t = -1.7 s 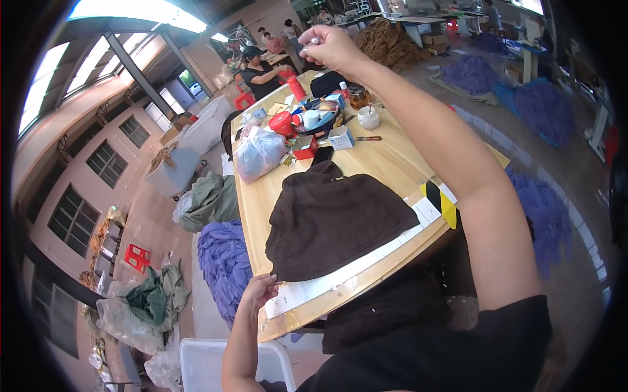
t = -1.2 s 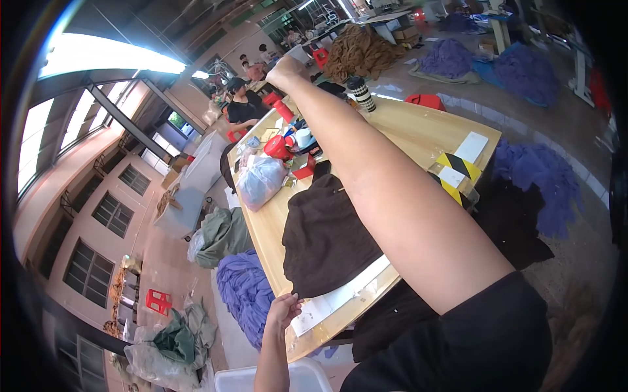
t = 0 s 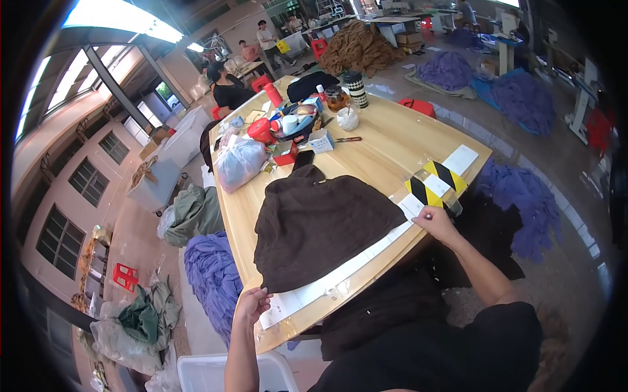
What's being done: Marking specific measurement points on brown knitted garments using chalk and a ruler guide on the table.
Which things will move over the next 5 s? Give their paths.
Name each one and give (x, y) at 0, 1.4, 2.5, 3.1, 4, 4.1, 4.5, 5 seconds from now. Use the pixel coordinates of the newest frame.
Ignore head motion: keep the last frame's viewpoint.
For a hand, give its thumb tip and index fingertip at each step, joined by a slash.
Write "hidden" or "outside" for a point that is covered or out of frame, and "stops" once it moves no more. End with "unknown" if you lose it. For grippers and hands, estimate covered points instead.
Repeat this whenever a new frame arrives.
white chalk stick: (428, 216) (387, 165) hidden hidden hidden hidden hidden (388, 182)
right hand: (414, 222)/(421, 224) (368, 167)/(377, 176) (285, 84)/(289, 91) (289, 89)/(290, 94) (297, 92)/(305, 103) (302, 96)/(310, 106) (325, 116)/(336, 125) (381, 172)/(389, 182)

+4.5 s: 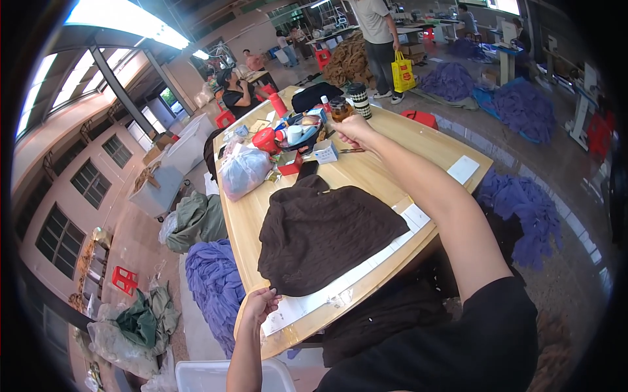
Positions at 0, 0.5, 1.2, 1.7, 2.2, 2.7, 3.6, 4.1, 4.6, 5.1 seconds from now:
right hand: (331, 126)/(341, 136) (384, 182)/(392, 192) (391, 212)/(399, 219) (396, 221)/(401, 218) (397, 219)/(401, 215) (400, 221)/(403, 218) (400, 220)/(401, 218) (401, 221)/(402, 218) (403, 222)/(404, 218) (402, 215)/(403, 213)

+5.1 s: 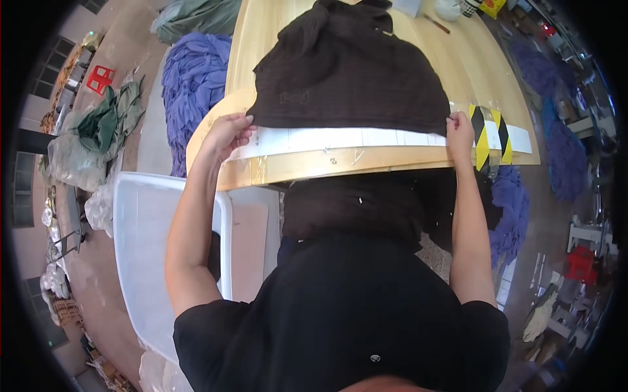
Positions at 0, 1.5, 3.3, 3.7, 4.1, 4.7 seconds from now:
brown knitted garment: (348, 76) (337, 85) (352, 79) (352, 83) (357, 82) (439, 157)
white chalk stick: hidden hidden (463, 125) (458, 123) (462, 125) (490, 181)
left hand: (251, 117)/(251, 121) (240, 129)/(239, 128) (405, 105)/(419, 94) (264, 69)/(248, 76) (254, 73)/(252, 75) (466, 52)/(484, 44)
right hand: (449, 120)/(452, 119) (456, 123)/(458, 120) (458, 129)/(458, 124) (452, 128)/(452, 122) (457, 126)/(456, 121) (477, 178)/(480, 176)

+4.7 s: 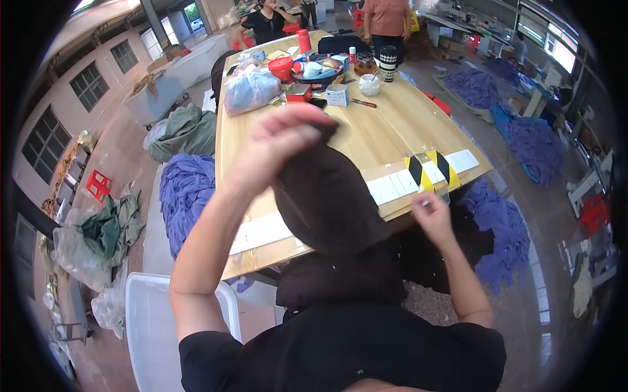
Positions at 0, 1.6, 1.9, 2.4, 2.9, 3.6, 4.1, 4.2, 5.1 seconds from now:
brown knitted garment: (324, 196) (295, 277) (286, 276) (323, 296) (323, 299) (330, 301) (318, 291) (307, 303) (310, 287)
white chalk stick: (426, 203) (283, 198) (288, 209) (299, 234) (311, 261) (346, 251) (325, 259) (319, 262) (330, 244)
left hand: (312, 136)/(324, 123) (246, 265)/(248, 255) (232, 243)/(242, 242) (289, 272)/(295, 278) (296, 261)/(302, 261) (254, 313)/(257, 309) (265, 294)/(271, 288) (305, 284)/(317, 277) (306, 263)/(316, 271)
right hand: (414, 207)/(415, 204) (282, 222)/(278, 214) (276, 221)/(274, 215) (289, 259)/(284, 255) (312, 279)/(310, 275) (364, 268)/(358, 260) (369, 264)/(363, 254) (337, 283)/(329, 273) (335, 264)/(334, 259)

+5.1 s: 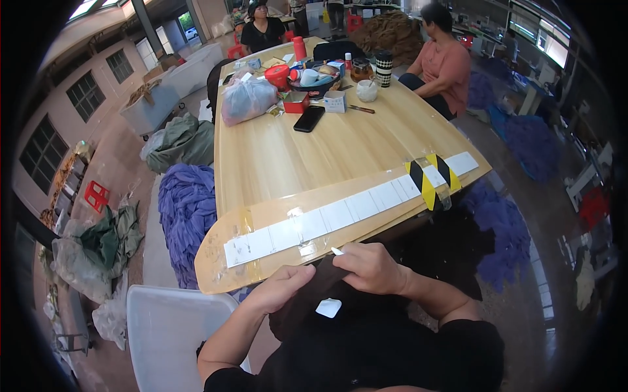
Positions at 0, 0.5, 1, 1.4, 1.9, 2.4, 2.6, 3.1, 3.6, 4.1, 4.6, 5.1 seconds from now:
brown knitted garment: (319, 296) (339, 293) (329, 294) (316, 273) (311, 268) (333, 250) (339, 252) (335, 251) (332, 244) (323, 256) (321, 263) (322, 262)
white chalk stick: (338, 252) (342, 240) (327, 256) (417, 211) hidden hidden hidden hidden (405, 185) (408, 187) (416, 185) hidden
left hand: (313, 271)/(324, 279) (322, 282)/(330, 278) (308, 279)/(308, 261) (202, 260)/(209, 254) (236, 260)/(237, 261) (237, 255)/(238, 253) (239, 248)/(240, 249) (234, 253)/(235, 254) (233, 251)/(235, 252) (236, 257)/(237, 258) (237, 247)/(238, 247) (239, 244)/(239, 245)
right hand: (343, 272)/(343, 267) (340, 271)/(329, 257) (322, 269)/(317, 263) (407, 224)/(403, 217) (407, 180)/(405, 180) (399, 192)/(402, 193) (401, 188)/(405, 189) unknown

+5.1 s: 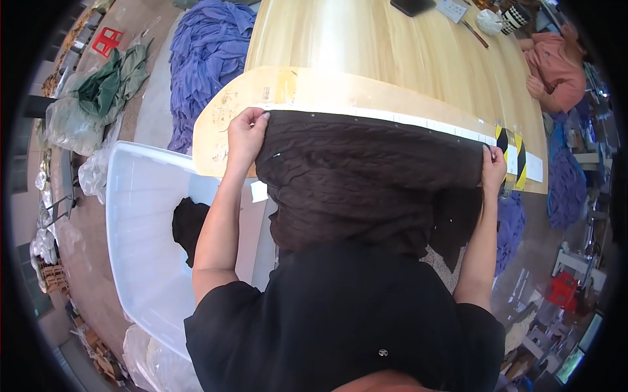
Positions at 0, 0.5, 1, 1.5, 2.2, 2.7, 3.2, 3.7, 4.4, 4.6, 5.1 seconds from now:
brown knitted garment: (363, 176) (363, 178) (370, 180) (374, 179) (376, 172) (386, 154) (413, 179) (420, 143) (420, 133) (421, 129) (430, 200)
white chalk stick: hidden hidden hidden (488, 152) (488, 150) (477, 123) (447, 70) outside outside outside (498, 99)
left hand: (265, 115)/(265, 115) (263, 117)/(262, 117) (264, 121)/(259, 125) (256, 122)/(252, 126) (261, 120)/(257, 124) (251, 34)/(251, 39) (413, 70)/(411, 69) (311, 166)/(310, 162) (302, 210)/(298, 202) (310, 168)/(316, 171) (459, 104)/(462, 109)
right hand: (485, 147)/(487, 149) (484, 147)/(486, 150) (480, 148)/(483, 148) (479, 150)/(483, 147) (484, 149)/(486, 147) (520, 101)/(518, 101) (426, 72)/(423, 60) outside outside outside (469, 135)/(491, 106)

